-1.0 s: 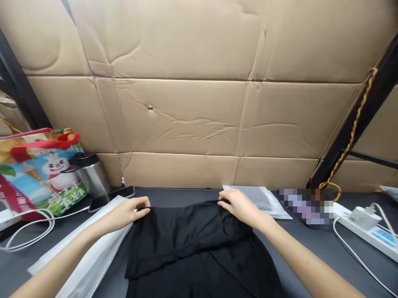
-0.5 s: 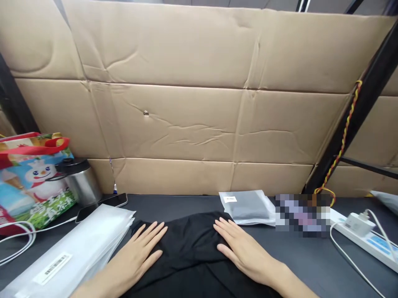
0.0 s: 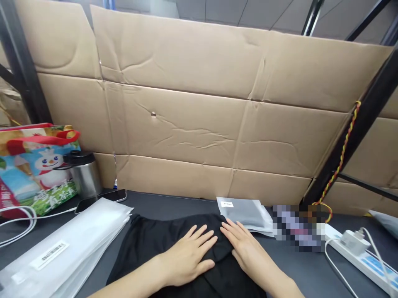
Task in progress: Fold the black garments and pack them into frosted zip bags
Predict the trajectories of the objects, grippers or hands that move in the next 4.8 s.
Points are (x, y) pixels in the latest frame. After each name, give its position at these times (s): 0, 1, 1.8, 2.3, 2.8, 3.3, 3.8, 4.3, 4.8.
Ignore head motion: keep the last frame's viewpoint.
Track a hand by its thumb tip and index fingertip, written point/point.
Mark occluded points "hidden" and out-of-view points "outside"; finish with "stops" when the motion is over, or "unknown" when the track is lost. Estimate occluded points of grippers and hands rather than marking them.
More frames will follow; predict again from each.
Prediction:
black garment: (190, 252) (162, 252) (171, 248) (190, 247) (190, 234) (176, 243) (177, 242) (182, 241) (213, 222)
frosted zip bag: (72, 247) (72, 247) (72, 247) (72, 247) (72, 247) (72, 247) (72, 247) (71, 243) (156, 225)
left hand: (215, 266)/(223, 239) (141, 249)/(151, 227) (141, 248)/(151, 224) (190, 256)/(198, 232) (157, 236)/(168, 222) (145, 240)/(159, 224) (130, 239)/(138, 219) (97, 236)/(102, 229) (152, 248)/(162, 238)
right hand: (240, 250)/(219, 229) (164, 260)/(169, 230) (186, 243)/(196, 224) (198, 233)/(199, 221) (205, 226)/(197, 203) (139, 278)/(155, 239) (176, 265)/(180, 233) (191, 252)/(183, 231) (215, 220)/(212, 210)

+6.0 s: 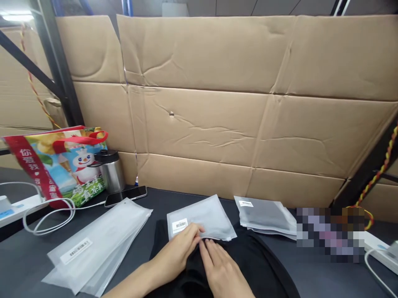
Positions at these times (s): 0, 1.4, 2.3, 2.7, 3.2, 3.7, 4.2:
black garment: (204, 258) (201, 252) (201, 234) (199, 223) (200, 217) (198, 214) (197, 216)
left hand: (199, 237)/(206, 237) (202, 228)/(203, 235) (202, 222)/(204, 228) (200, 233)/(205, 229) (177, 237)/(197, 220) (215, 229)/(221, 214) (208, 229)/(217, 211)
right hand: (208, 262)/(198, 246) (207, 243)/(203, 225) (206, 230)/(201, 216) (203, 231)/(200, 223) (233, 225)/(224, 215) (232, 226)/(225, 225) (230, 227)/(225, 228)

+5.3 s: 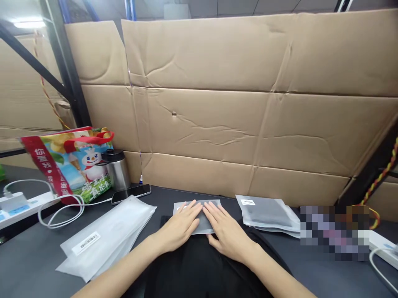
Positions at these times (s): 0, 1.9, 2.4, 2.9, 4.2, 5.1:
black garment: (199, 216) (266, 207) stops
black garment: (205, 269) (216, 273) (216, 259) (217, 247) (216, 255) (192, 252)
frosted zip bag: (198, 216) (265, 206) stops
right hand: (214, 234)/(205, 210) outside unknown

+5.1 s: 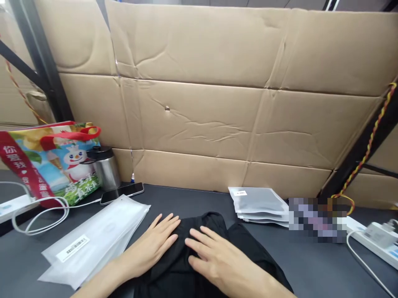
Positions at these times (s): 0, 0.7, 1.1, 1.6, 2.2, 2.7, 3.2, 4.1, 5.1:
black garment: (190, 248) (200, 244) (217, 242) (222, 234) (198, 236) (209, 235) (209, 233) (230, 212) (200, 259)
frosted zip bag: (95, 236) (95, 236) (95, 236) (95, 236) (95, 236) (95, 236) (93, 238) (171, 230) (187, 223)
left hand: (174, 238)/(184, 220) (177, 235)/(186, 215) (214, 267)/(223, 234) (212, 244)/(221, 221) (170, 233)/(175, 212) (175, 240)/(181, 220) (131, 230)/(135, 213) (183, 241)/(190, 243) (195, 222)/(198, 227)
right hand: (198, 271)/(189, 264) (224, 225)/(220, 208) (223, 230)/(220, 213) (233, 222)/(229, 202) (172, 261)/(169, 224) (226, 253)/(206, 237) (204, 253)/(195, 232) (234, 220)/(231, 203) (205, 287)/(194, 270)

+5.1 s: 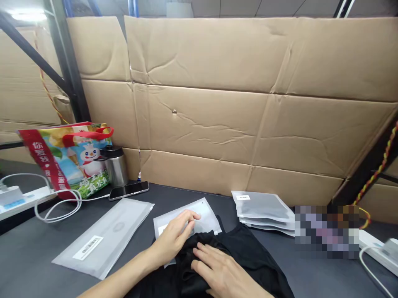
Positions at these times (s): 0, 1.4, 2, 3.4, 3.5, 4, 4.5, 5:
black garment: (199, 258) (195, 245) (195, 241) (191, 222) (191, 221) (195, 219) (199, 220) (196, 219)
frosted zip bag: (188, 222) (188, 214) (190, 213) (191, 222) (191, 222) (195, 222) (198, 221) (195, 218)
left hand: (195, 221)/(198, 226) (198, 217)/(200, 223) (199, 217)/(199, 226) (218, 240)/(220, 238) (222, 239)/(222, 241) (163, 245)/(177, 246) (182, 231)/(191, 220) (191, 225)/(198, 212)
right hand: (202, 287)/(192, 268) (210, 243)/(201, 232) (193, 250)/(182, 232) (229, 232)/(222, 232) (229, 233)/(222, 233) (231, 233)/(229, 241) (218, 236)/(212, 220) (200, 237)/(196, 216)

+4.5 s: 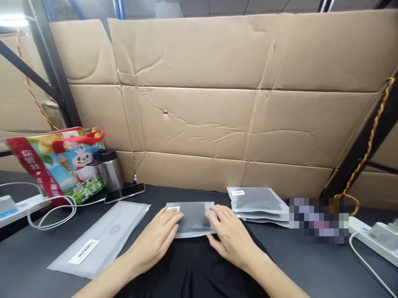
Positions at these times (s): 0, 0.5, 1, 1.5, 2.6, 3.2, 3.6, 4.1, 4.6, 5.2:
black garment: (193, 218) (191, 217) (239, 184) (251, 194) (255, 196) stops
black garment: (196, 269) (196, 269) (196, 269) (196, 269) (201, 250) (199, 235) (200, 232) (200, 233) (213, 239) (187, 242)
frosted zip bag: (192, 219) (190, 217) (238, 185) (250, 194) (255, 196) stops
left hand: (177, 230)/(186, 219) (187, 224)/(194, 211) (173, 208)/(177, 196) unknown
right hand: (212, 232)/(206, 218) (196, 235)/(191, 215) (259, 195)/(240, 182) (255, 197)/(250, 187) outside/(228, 293) (233, 219)/(227, 209) (234, 250)/(226, 226) (252, 224)/(246, 212) (257, 229)/(247, 206) (194, 240)/(186, 221)

